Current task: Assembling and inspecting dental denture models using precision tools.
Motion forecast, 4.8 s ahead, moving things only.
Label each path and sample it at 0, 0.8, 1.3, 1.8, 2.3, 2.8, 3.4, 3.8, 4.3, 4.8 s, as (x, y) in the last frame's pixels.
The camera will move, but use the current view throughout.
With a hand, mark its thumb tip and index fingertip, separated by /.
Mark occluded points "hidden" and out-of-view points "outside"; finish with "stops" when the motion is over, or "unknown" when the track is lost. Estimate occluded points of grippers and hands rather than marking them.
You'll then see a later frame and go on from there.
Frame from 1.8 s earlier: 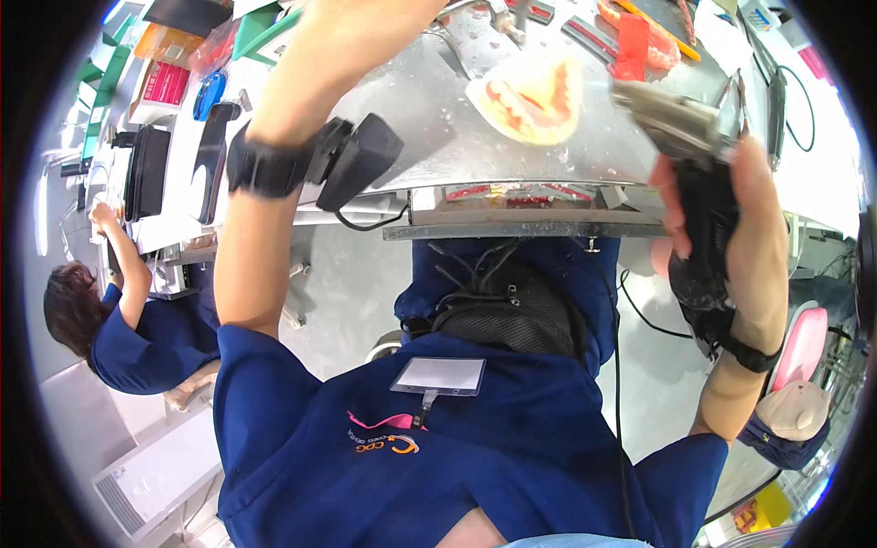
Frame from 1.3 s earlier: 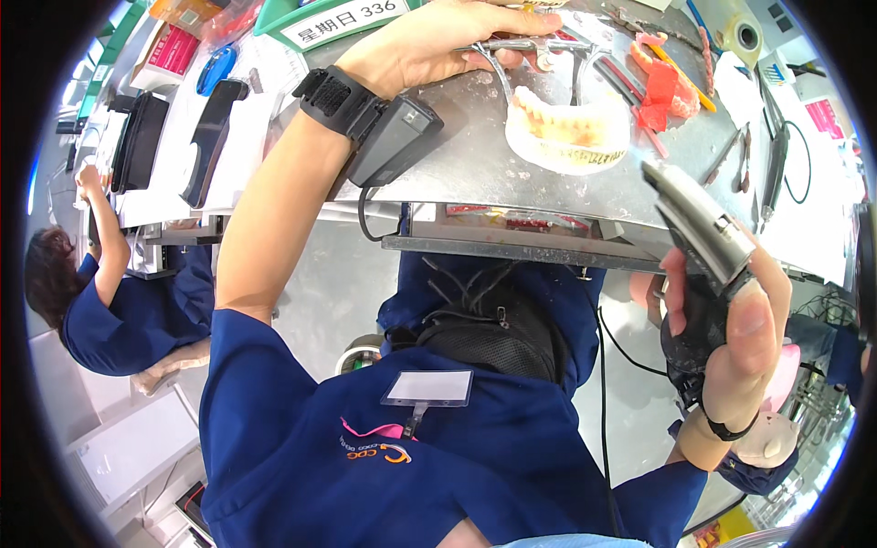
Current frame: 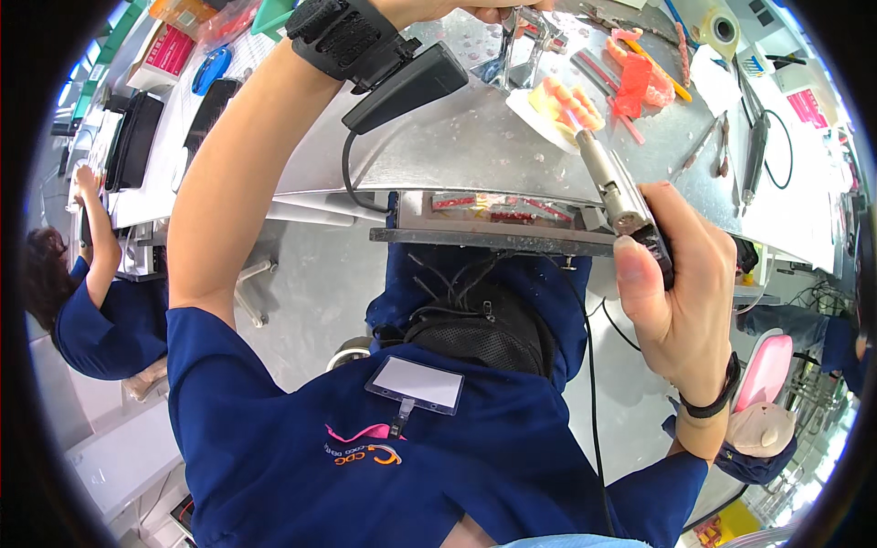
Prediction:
black and silver gas torch: (633, 216) (653, 203) (832, 216) (812, 188) (803, 178) stops
articulator with upper and lower denture models: (545, 82) (560, 90) (535, 59) (529, 63) (541, 51) (544, 67) (517, 94) (533, 99) stops
metal wax carving tool: (697, 148) (697, 148) (697, 148) (697, 148) (697, 148) (709, 146) (745, 177) (705, 202) (665, 200) (671, 202)
left hand: outside/(520, 10) (570, 6)/outside (534, 8)/(539, 6) (527, 24)/(528, 12) outside (536, 139)/(593, 40) outside (541, 209)/(552, 102) (536, 206)/(555, 110) (532, 200)/(556, 108)
right hand: (608, 251)/(632, 220) (690, 156)/(633, 186) (849, 186)/(838, 178) (828, 182)/(834, 177) (546, 107)/(618, 60) (699, 157)/(712, 158) (749, 177)/(731, 143) (708, 209)/(722, 166) (651, 217)/(665, 169) (668, 199)/(685, 164)

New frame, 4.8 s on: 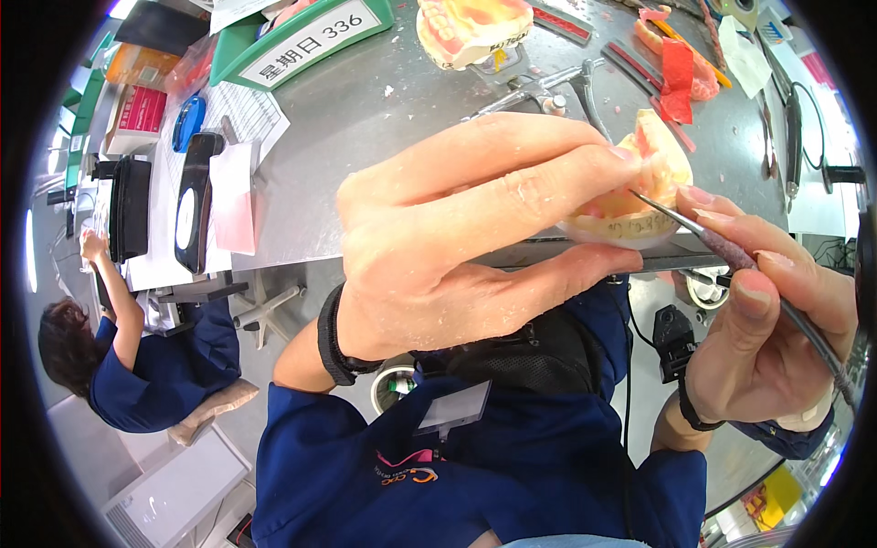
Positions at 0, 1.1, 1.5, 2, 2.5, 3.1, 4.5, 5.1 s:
articulator with upper and lower denture models: (582, 121) (597, 134) (604, 121) (644, 163) (586, 178) (589, 180) (638, 149) (716, 200)
metal wax carving tool: (747, 263) (799, 258) (692, 277) (702, 289) (636, 254) (636, 255) (709, 270) (771, 357)
left hand: (585, 255)/(620, 154) (571, 222)/(495, 21) outside (767, 210)/(757, 127) (535, 236)/(561, 200) (559, 230)/(586, 220) (629, 287)/(760, 129) (667, 282)/(812, 237)
right hand: (755, 287)/(774, 233) (793, 284)/(797, 239) (589, 234)/(667, 116) (614, 252)/(684, 133) (570, 239)/(624, 138) (573, 241)/(638, 126) (637, 263)/(701, 111) (769, 320)/(743, 107)

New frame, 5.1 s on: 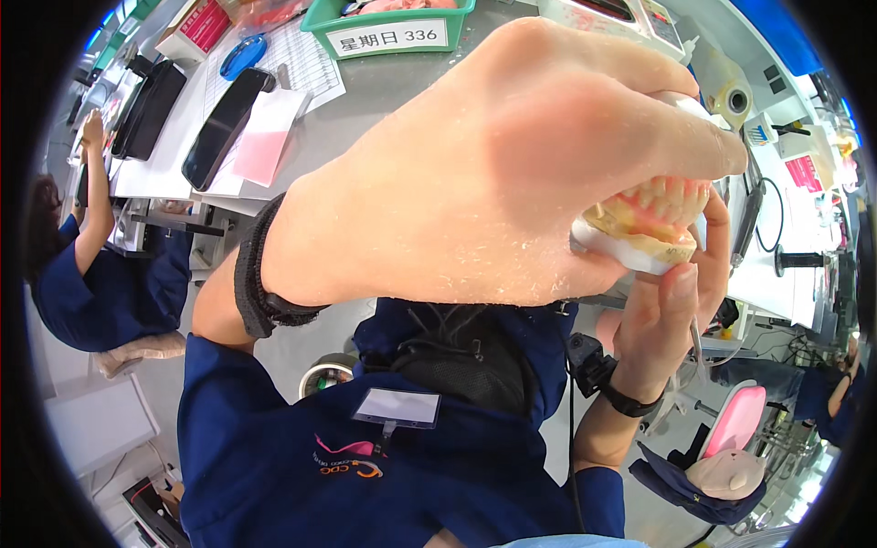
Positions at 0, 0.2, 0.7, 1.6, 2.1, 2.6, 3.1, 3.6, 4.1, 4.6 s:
articulator with upper and lower denture models: (647, 199) (628, 216) (547, 188) (562, 189) (565, 189) (566, 189) (563, 190) (565, 189) (570, 187) (619, 186)
metal wax carving tool: (696, 336) (675, 294) (613, 242) (606, 240) (610, 248) (612, 250) (611, 247) (612, 247) (606, 244) (688, 303)
left hand: (611, 244)/(698, 197) (591, 247)/(667, 213) (532, 172)/(497, 88) (521, 232)/(548, 219) (516, 233)/(550, 222) (538, 240)/(559, 219) (531, 215)/(553, 212) (522, 217)/(556, 219) (491, 201)/(366, 6) (574, 242)/(656, 175)
right hand: (684, 274)/(691, 169) (641, 258)/(675, 163) (560, 241)/(595, 159) (541, 246)/(601, 159) (551, 243)/(604, 160) (557, 243)/(601, 159) (550, 245)/(596, 156) (551, 247)/(597, 159) (552, 238)/(602, 145) (649, 231)/(659, 166)

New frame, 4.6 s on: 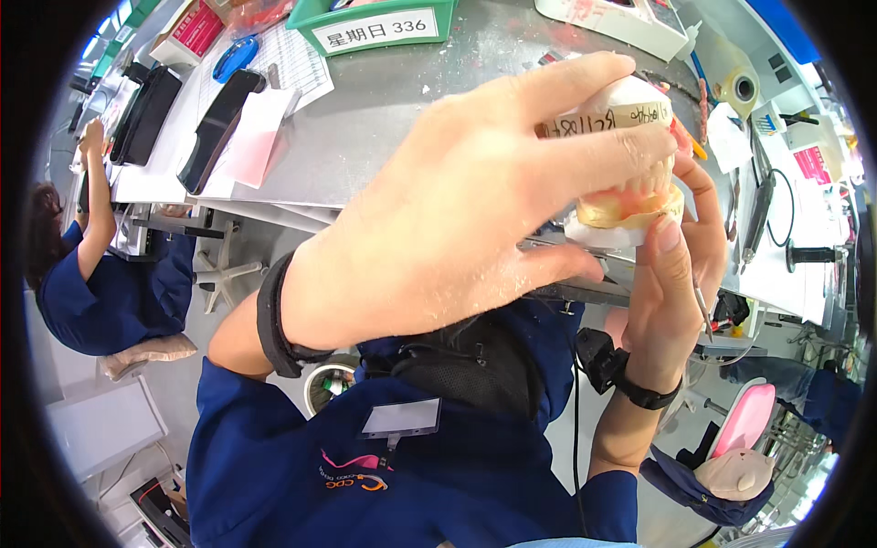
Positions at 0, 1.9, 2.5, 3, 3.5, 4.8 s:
articulator with upper and lower denture models: (623, 171) (573, 187) (571, 184) (571, 176) (574, 183) (580, 189)
metal wax carving tool: (700, 301) (667, 201) (664, 146) (674, 168) (676, 176) (668, 145)
left hand: (576, 234)/(664, 155) (530, 199)/(591, 107) (536, 197)/(597, 108) (539, 185)/(600, 102) (544, 181)/(600, 104) (538, 173)/(587, 99)
right hand: (657, 220)/(666, 152) (670, 191)/(685, 161) (687, 130)/(675, 131) (716, 166)/(687, 162) (666, 170)/(664, 160) (676, 146)/(678, 143)

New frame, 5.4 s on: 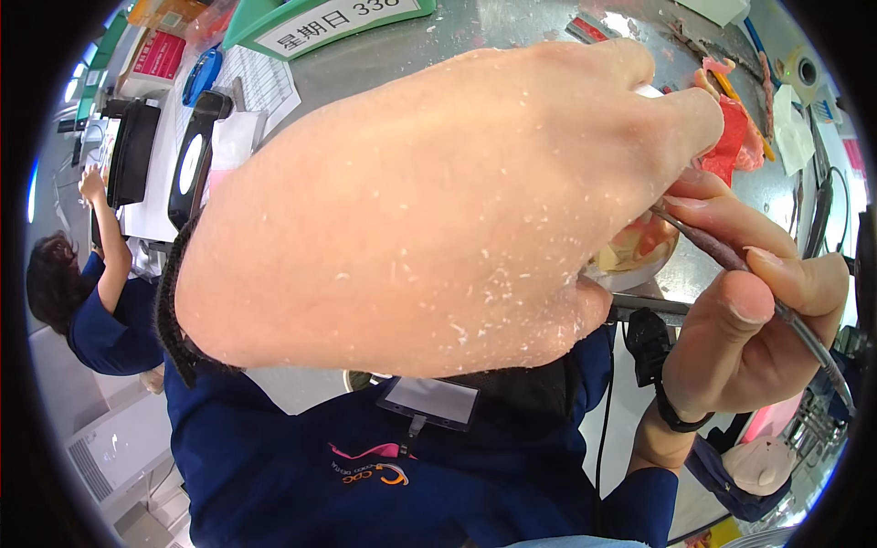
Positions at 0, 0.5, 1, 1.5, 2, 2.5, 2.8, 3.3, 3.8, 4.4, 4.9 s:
articulator with upper and lower denture models: (633, 242) (633, 248) (633, 233) (627, 239) (622, 226) (638, 202) (676, 221) (700, 336) (704, 339) (693, 176) (641, 153)
metal wax carving tool: (747, 271) (739, 269) (760, 266) (725, 318) (739, 323) (829, 365) (743, 497) outside outside (832, 311) (829, 257)
left hand: (555, 197)/(619, 91) (554, 200)/(612, 98) (556, 210)/(618, 106) (558, 220)/(628, 115) (580, 249)/(664, 141) (638, 234)/(746, 130) (649, 295)/(801, 211) (630, 371)/(852, 359) (624, 403)/(834, 334) (648, 214)/(803, 92) (572, 199)/(669, 44)
right hand: (736, 310)/(755, 242) (730, 228)/(736, 225) (770, 254)/(764, 235) (701, 325)/(731, 281) (712, 281)/(738, 261) (810, 282)/(790, 240) (728, 349)/(707, 173) (672, 472)/(714, 201) (681, 488)/(729, 212) (793, 193)/(804, 156) (856, 256)/(859, 277)

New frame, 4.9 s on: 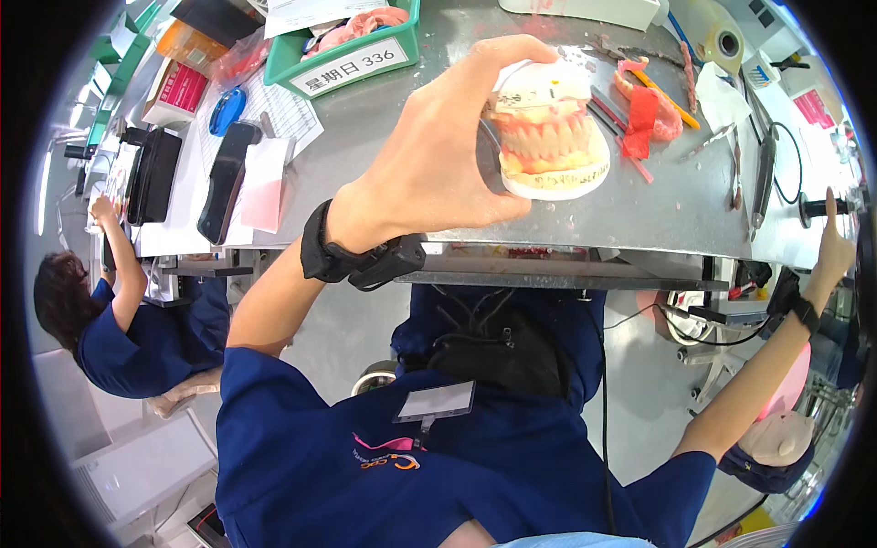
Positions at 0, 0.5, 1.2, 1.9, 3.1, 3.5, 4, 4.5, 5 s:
black and silver gas torch: (826, 208) (838, 205) (626, 202) (661, 255) (818, 205) (818, 205) (818, 205) (818, 205) hidden
articulator with upper and lower denture models: (548, 130) (541, 96) (556, 87) (523, 98) (513, 148) (539, 155) (543, 191) (482, 199) (510, 209)
left hand: (516, 175)/(543, 59) (527, 155)/(533, 30) (540, 134)/outside (506, 147)/(505, 21) (516, 197)/(546, 75) (565, 263)/(567, 94) (539, 298)/(577, 85) (394, 317)/(498, 90) (502, 250)/(513, 230)
right hand: (822, 195)/(831, 215) (846, 164)/(841, 168) (580, 241)/(626, 196) (641, 311)/(656, 245) (687, 159)/(693, 117) (631, 251)/(644, 124) (608, 305)/(645, 148) (504, 252)/(538, 175) (513, 252)/(548, 172)

